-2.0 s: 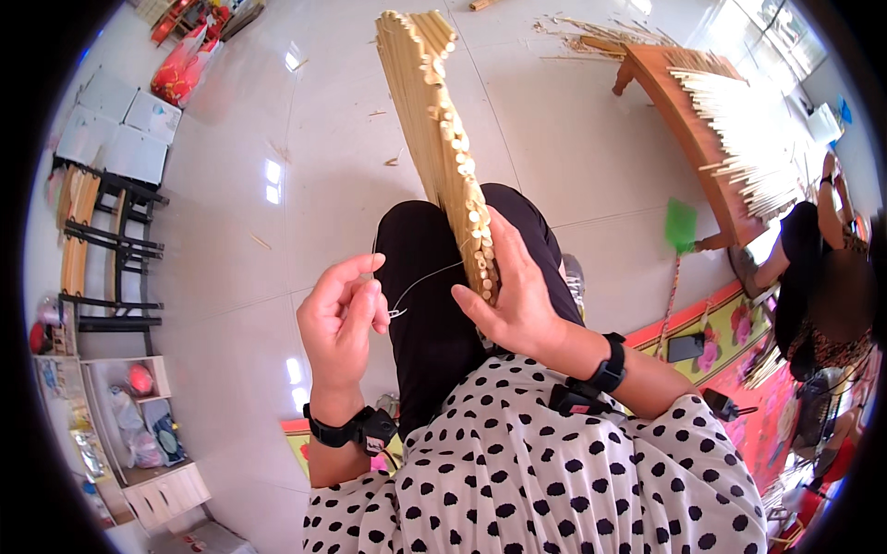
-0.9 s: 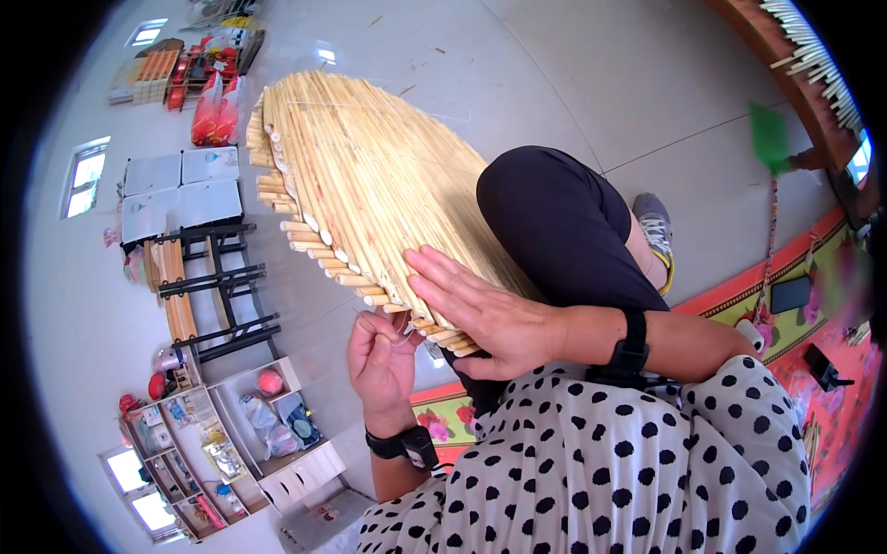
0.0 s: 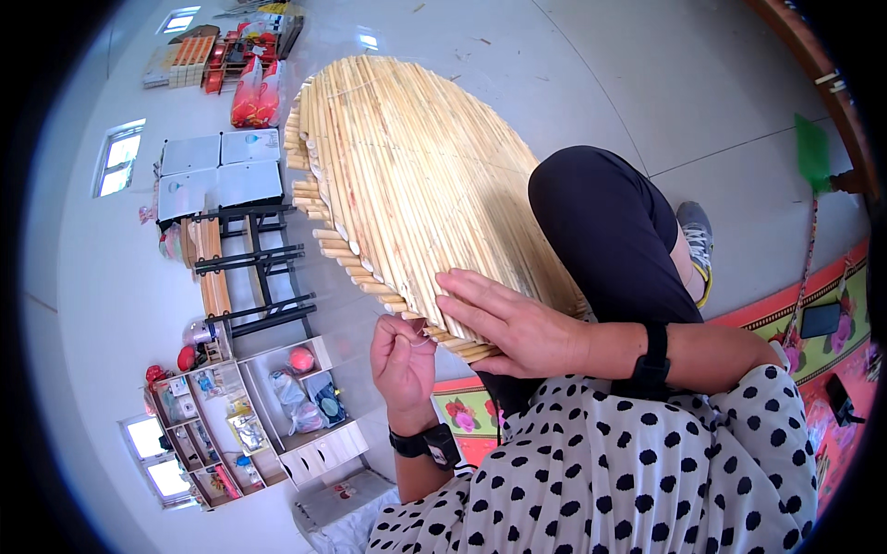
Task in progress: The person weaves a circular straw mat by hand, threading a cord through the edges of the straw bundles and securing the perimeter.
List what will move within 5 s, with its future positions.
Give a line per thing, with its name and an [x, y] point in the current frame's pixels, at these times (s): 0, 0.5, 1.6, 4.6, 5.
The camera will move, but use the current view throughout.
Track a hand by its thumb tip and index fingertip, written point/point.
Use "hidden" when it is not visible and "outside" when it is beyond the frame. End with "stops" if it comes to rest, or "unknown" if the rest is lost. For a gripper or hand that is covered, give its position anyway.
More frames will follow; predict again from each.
round straw mat: [430, 205] [418, 223] [460, 216] [495, 209] [507, 201]
needle with thin white cord: [423, 334] [447, 356] [466, 306] [411, 399] [505, 359]
left hand: [398, 337]/[407, 337] [424, 350]/[432, 354] [465, 323]/[476, 325] [374, 396]/[368, 381] [493, 368]/[492, 359]
right hand: [483, 364]/[441, 299] [471, 368]/[446, 297] [544, 321]/[549, 292] [584, 337]/[587, 303] [595, 331]/[599, 303]

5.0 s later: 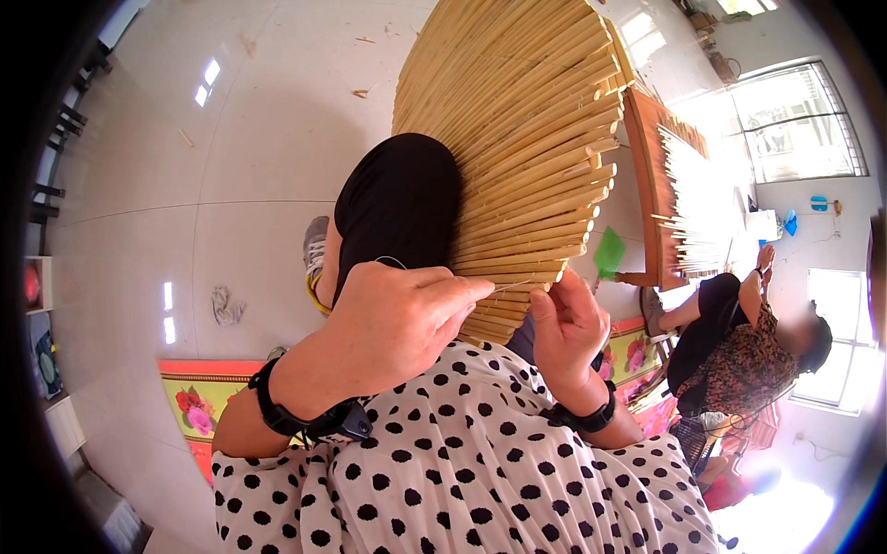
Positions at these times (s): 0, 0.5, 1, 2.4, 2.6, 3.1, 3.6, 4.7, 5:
round straw mat: [502, 155] [502, 153] [502, 151] [503, 152] [504, 152] [503, 153] [502, 153] [440, 119] [435, 124]
needle with thin white cord: [509, 285] [509, 283] [503, 283] [509, 279] [509, 279] [509, 278] [509, 275] [338, 312] [337, 311]
right hand: [528, 292]/[552, 265] [531, 292]/[553, 263] [532, 290]/[553, 261] [532, 290]/[553, 265] [532, 290]/[554, 264] [532, 290]/[554, 264] [529, 291]/[551, 266] [435, 302]/[443, 264] [444, 303]/[446, 269]

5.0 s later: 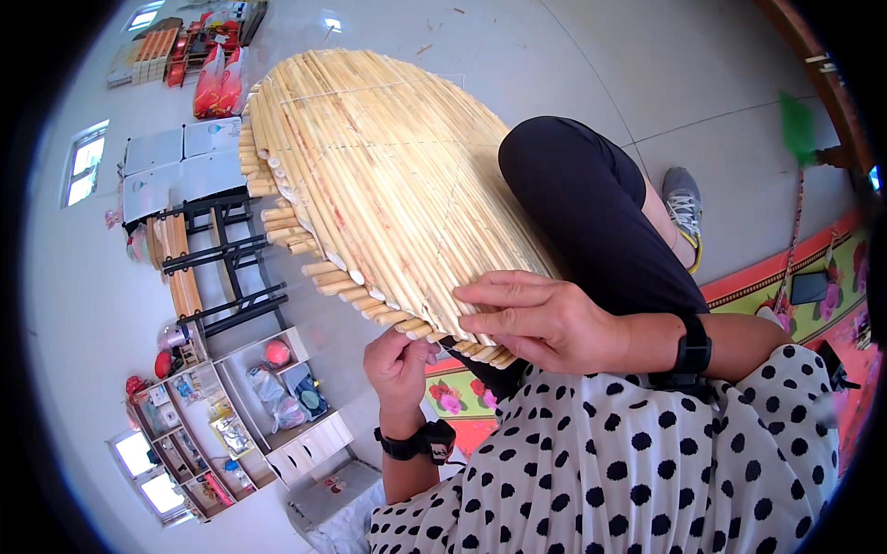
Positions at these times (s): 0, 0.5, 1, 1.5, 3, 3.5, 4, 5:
round straw mat: [406, 194] [412, 188] [414, 168] [414, 161] [451, 157] [447, 170] [476, 152] [479, 145]
needle with thin white cord: [439, 350] hidden hidden hidden [502, 294] [494, 285] [486, 276] [491, 325]
left hand: [420, 332]/[426, 325] [417, 332]/[423, 325] [418, 329]/[422, 327] [431, 323]/[439, 322] [492, 309]/[497, 276] [498, 303]/[509, 273] [488, 297]/[485, 273] [482, 335]/[494, 346]
right hand: [504, 335]/[469, 321] [500, 344]/[476, 329] [500, 348]/[472, 313] [508, 345]/[480, 294] [542, 316]/[533, 263] [546, 298]/[574, 234] [576, 269]/[591, 234] [588, 273]/[597, 230]

